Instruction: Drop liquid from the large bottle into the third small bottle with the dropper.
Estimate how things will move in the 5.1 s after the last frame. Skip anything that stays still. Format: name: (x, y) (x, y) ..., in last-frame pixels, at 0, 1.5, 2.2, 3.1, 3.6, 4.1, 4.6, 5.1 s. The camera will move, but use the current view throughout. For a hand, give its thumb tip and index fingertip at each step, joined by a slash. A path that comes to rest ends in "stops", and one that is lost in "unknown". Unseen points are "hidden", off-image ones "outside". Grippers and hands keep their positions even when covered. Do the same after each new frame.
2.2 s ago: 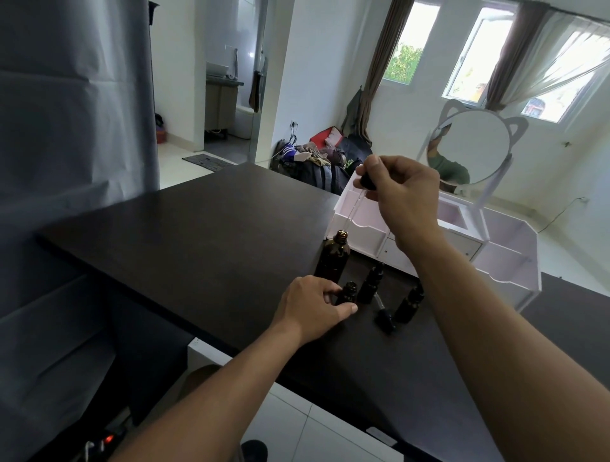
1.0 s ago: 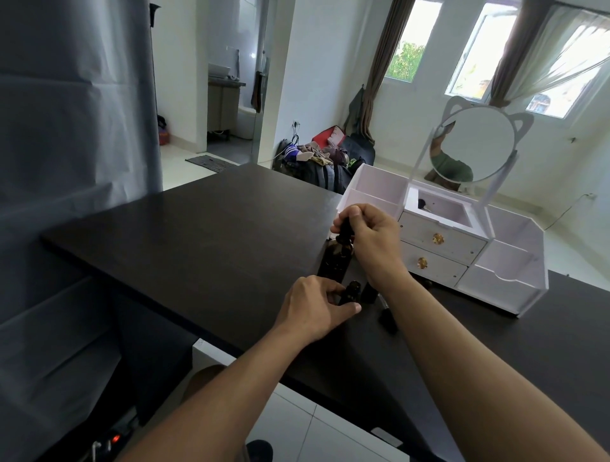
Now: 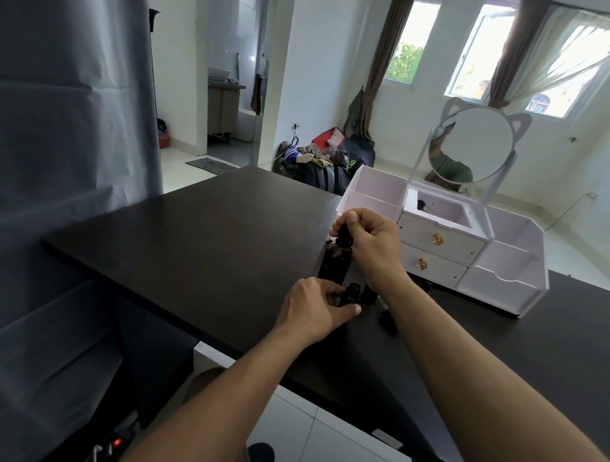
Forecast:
large dropper with black cap: (344, 239) (375, 235) (376, 240) (375, 190) (350, 227) (346, 236) stops
right hand: (349, 213)/(334, 225) (380, 206)/(369, 213) (382, 211)/(370, 222) (385, 161)/(373, 165) (356, 204)/(343, 207) (357, 210)/(341, 216) (349, 213)/(334, 222) (344, 209)/(334, 214)

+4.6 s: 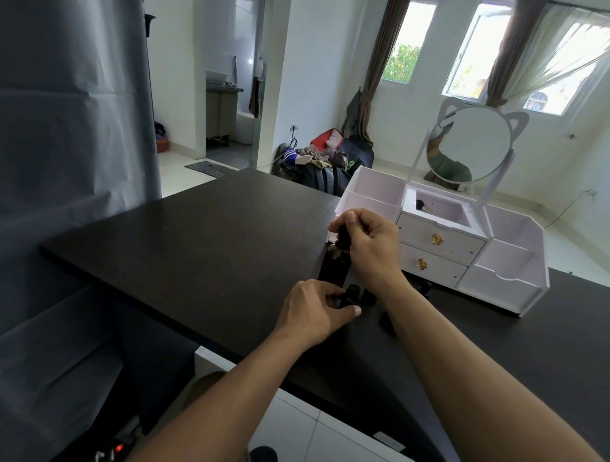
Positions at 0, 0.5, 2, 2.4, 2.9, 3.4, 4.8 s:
large dropper with black cap: (343, 240) (343, 239) (373, 242) (372, 244) (377, 236) (371, 191) (343, 238)
left hand: (360, 303)/(340, 285) (358, 303)/(342, 287) (361, 301)/(345, 287) (360, 302)/(342, 285) (362, 304)/(349, 294) (362, 304)/(350, 296) (360, 303)/(341, 286)
right hand: (348, 214)/(333, 224) (342, 210)/(332, 216) (376, 213)/(364, 221) (374, 217)/(361, 225) (383, 207)/(368, 215) (378, 162)/(367, 165) (347, 212)/(334, 217)

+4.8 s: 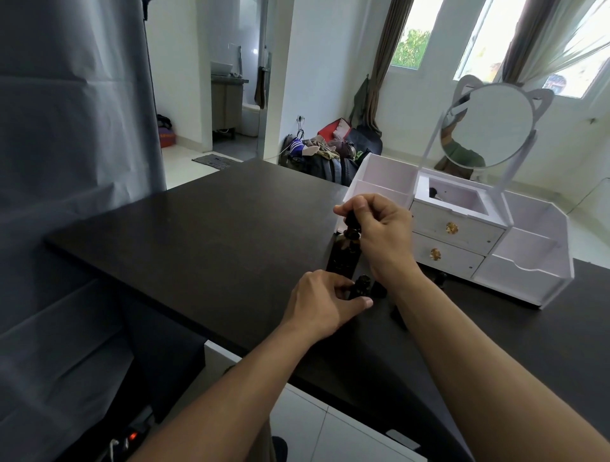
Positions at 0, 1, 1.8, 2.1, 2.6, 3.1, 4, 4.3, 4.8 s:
large dropper with black cap: (352, 228) (398, 160) (386, 225) (384, 228) (383, 232) (393, 210) (360, 211) (356, 218) (355, 223)
left hand: (370, 295)/(350, 278) (371, 297)/(359, 292) (368, 292)/(350, 274) (368, 293)/(351, 277) (369, 293)/(355, 281) (372, 295)/(356, 284) (369, 294)/(347, 273) stops
right hand: (355, 199)/(342, 206) (409, 124)/(395, 130) (390, 192)/(379, 199) (385, 194)/(376, 202) (382, 199)/(375, 205) (397, 177)/(386, 182) (364, 184)/(350, 186) (363, 192)/(347, 196) (362, 197)/(346, 201)

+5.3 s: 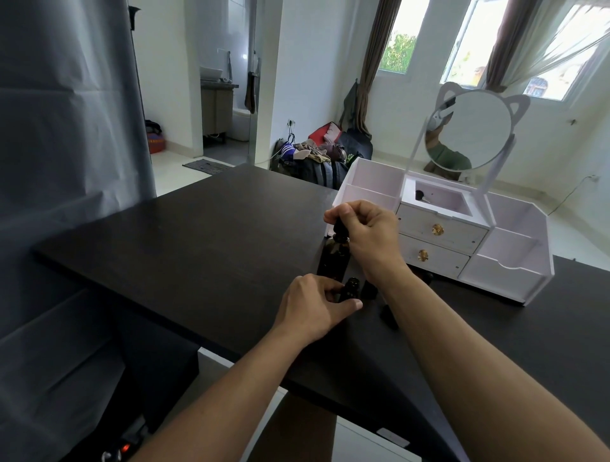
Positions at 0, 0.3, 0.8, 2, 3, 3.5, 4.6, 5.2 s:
large dropper with black cap: (341, 231) (340, 235) (340, 239) (377, 171) (371, 235) (372, 234) (341, 232) (342, 233)
right hand: (341, 207)/(329, 211) (338, 209)/(329, 213) (336, 216)/(329, 220) (385, 136)/(369, 148) (372, 204)/(357, 213) (374, 202)/(360, 212) (337, 203)/(329, 209) (345, 212)/(343, 208)

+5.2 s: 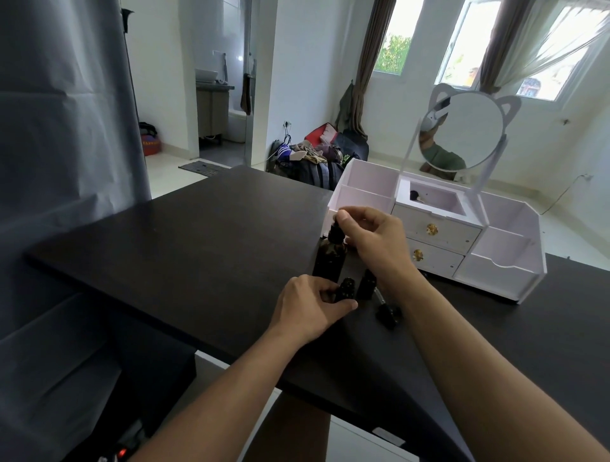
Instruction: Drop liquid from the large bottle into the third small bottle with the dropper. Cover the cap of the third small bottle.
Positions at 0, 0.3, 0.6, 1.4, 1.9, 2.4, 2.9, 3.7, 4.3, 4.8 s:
small black dropper cap: (386, 313) (386, 313) (387, 307) (389, 273) (355, 277) (350, 283) stops
right hand: (339, 213)/(337, 209) (381, 268)/(383, 260) (379, 304)/(390, 296) (387, 277)/(382, 263) (364, 277)/(342, 267) (350, 280)/(338, 273) (359, 283)/(342, 268) (345, 285)/(359, 277) (348, 281)/(351, 273) (356, 284)/(336, 270)

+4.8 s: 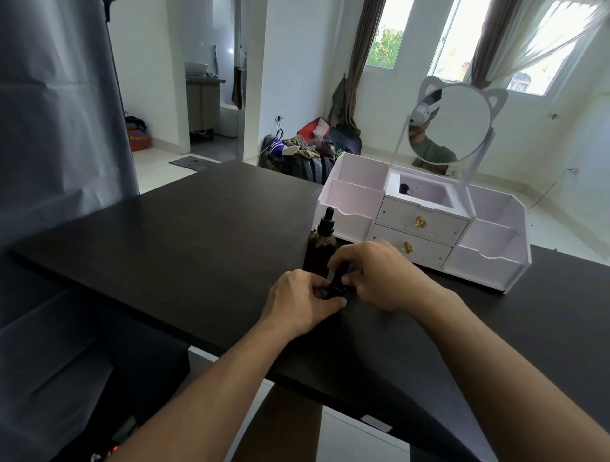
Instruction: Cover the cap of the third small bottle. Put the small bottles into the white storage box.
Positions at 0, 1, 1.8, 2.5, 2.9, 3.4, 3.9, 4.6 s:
small dark glass bottle: (334, 292) (334, 294) (338, 295) (355, 303) (414, 323) (443, 313) (448, 311) (448, 311)
small black dropper cap: (339, 274) (340, 277) (345, 278) (363, 285) (426, 305) (455, 296) stops
left hand: (345, 297)/(330, 280) (345, 297)/(335, 289) (347, 298)/(337, 289) (364, 310)/(351, 293) (424, 326)/(409, 317) (453, 316)/(427, 303) (442, 331)/(422, 308) (369, 349)/(350, 296)
right hand: (345, 277)/(326, 263) (337, 286)/(327, 244) (369, 294)/(371, 258) (420, 375)/(396, 334) (486, 361)/(476, 322) (481, 334)/(484, 307) (484, 340)/(490, 312) (412, 385)/(413, 329)

